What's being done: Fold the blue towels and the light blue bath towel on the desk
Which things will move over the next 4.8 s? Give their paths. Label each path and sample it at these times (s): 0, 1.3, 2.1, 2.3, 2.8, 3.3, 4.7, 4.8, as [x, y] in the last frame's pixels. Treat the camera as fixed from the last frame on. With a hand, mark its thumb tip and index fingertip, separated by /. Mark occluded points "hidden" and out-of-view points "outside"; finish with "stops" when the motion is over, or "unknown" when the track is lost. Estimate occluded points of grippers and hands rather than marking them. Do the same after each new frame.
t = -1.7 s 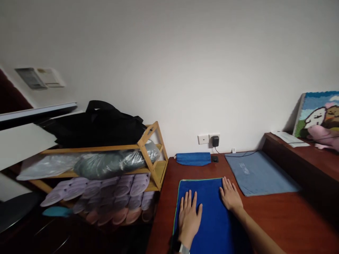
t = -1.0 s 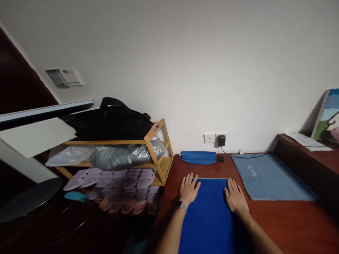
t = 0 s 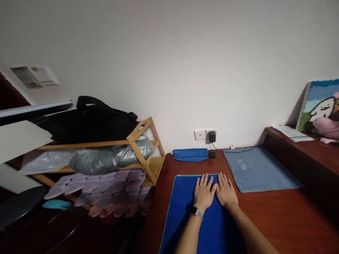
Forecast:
dark blue towel with green trim: [195, 210] [200, 216] [200, 227] [199, 226] [195, 229] [199, 228] [198, 221] [198, 219]
left hand: [215, 185]/[213, 176] [196, 189]/[193, 178] [184, 241]/[178, 219] [184, 241]/[178, 218] [226, 253]/[220, 226] outside/[176, 242] [183, 215]/[177, 199] [183, 215]/[177, 199]
right hand: [217, 185]/[219, 175] [219, 203]/[221, 190] [224, 214]/[225, 198] [228, 245]/[229, 222] outside/[231, 231] outside/[230, 230] [218, 205]/[221, 192] [216, 197]/[219, 185]

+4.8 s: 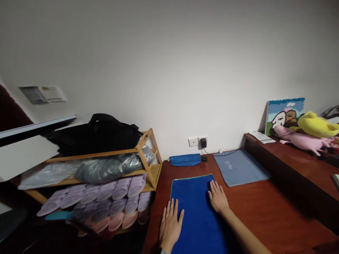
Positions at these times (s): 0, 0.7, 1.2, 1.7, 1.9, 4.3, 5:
dark blue towel with green trim: [196, 212] [196, 209] [196, 206] [195, 205] [197, 202] [207, 226] hidden
left hand: [183, 211]/[177, 199] [200, 186]/[196, 179] unknown
right hand: [209, 192]/[211, 183] [209, 190]/[211, 182] [208, 186]/[210, 178] [206, 182]/[208, 175] [215, 176]/[214, 170] [231, 153]/[226, 152] unknown

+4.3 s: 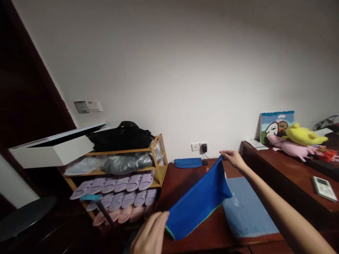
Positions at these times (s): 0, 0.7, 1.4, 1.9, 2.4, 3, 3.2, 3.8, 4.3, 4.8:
dark blue towel with green trim: [200, 201] outside [241, 168] [252, 202] [250, 201] [251, 202] [251, 202] [238, 177] [236, 171] [237, 171]
pale gray-blue towel with logo: [246, 205] [246, 205] [246, 205] [246, 205] [246, 205] [256, 232] [250, 231] [233, 193] [247, 183] [243, 186]
left hand: [159, 230]/[170, 215] outside/[191, 243] [215, 156]/[214, 157] [233, 220]/[237, 226] [234, 230]/[238, 231] [222, 223]/[223, 228] [194, 204]/[195, 202] [177, 198]/[176, 191] [177, 200]/[177, 192] [175, 202]/[177, 193]
right hand: [222, 153]/[219, 153] outside [284, 150]/[279, 151] [302, 218]/[294, 213] [304, 226]/[296, 223] [258, 222]/[254, 209] [248, 221]/[244, 207] [230, 190]/[228, 182] [224, 178]/[225, 174] [192, 171]/[194, 167]

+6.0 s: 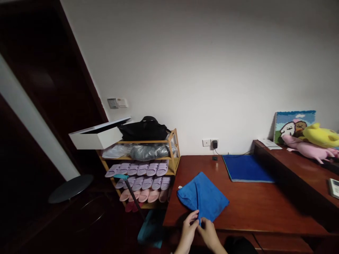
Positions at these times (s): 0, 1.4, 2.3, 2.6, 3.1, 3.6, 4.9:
long bright blue towel: [203, 197] [215, 207] [223, 207] [223, 207] [223, 207] [233, 211] [254, 246]
left hand: [198, 219]/[198, 211] [216, 216]/[215, 221] [215, 199]/[216, 204] [223, 208]/[221, 205] [228, 214]/[227, 215] [228, 209]/[224, 211] [247, 227]/[244, 228]
right hand: [196, 222]/[195, 224] [219, 223]/[218, 220] [235, 213]/[234, 216] [234, 213]/[233, 213] [232, 215]/[229, 209] [227, 221]/[227, 211] [247, 223]/[244, 230]

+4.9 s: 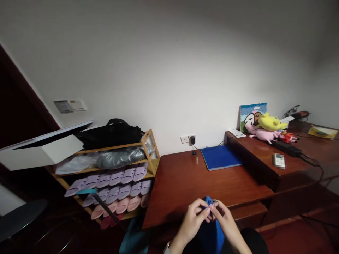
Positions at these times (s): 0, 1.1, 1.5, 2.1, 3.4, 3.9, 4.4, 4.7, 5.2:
long bright blue towel: [212, 222] [205, 202] [210, 218] [203, 168] [200, 195] [201, 197] [202, 195] [203, 195] [204, 197]
left hand: [211, 209]/[210, 210] [131, 194]/[131, 194] [144, 191]/[146, 189] [144, 181]/[149, 177] [168, 187]/[168, 181] [166, 188]/[164, 181] stops

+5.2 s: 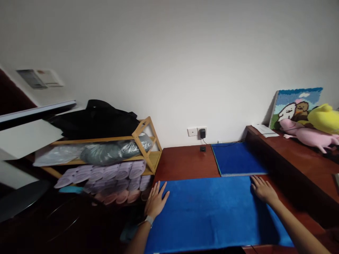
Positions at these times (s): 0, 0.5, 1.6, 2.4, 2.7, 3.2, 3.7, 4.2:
left hand: [167, 192]/[165, 182] [167, 192]/[165, 182] [169, 223]/[168, 207] [163, 223]/[164, 208] [162, 205]/[162, 197] [169, 192]/[167, 182] stops
right hand: [252, 184]/[251, 177] [199, 193]/[199, 182] [199, 217]/[199, 200] [267, 215]/[264, 201] [245, 206]/[244, 192] [219, 189]/[219, 179] [255, 184]/[254, 176] [255, 183]/[254, 176]

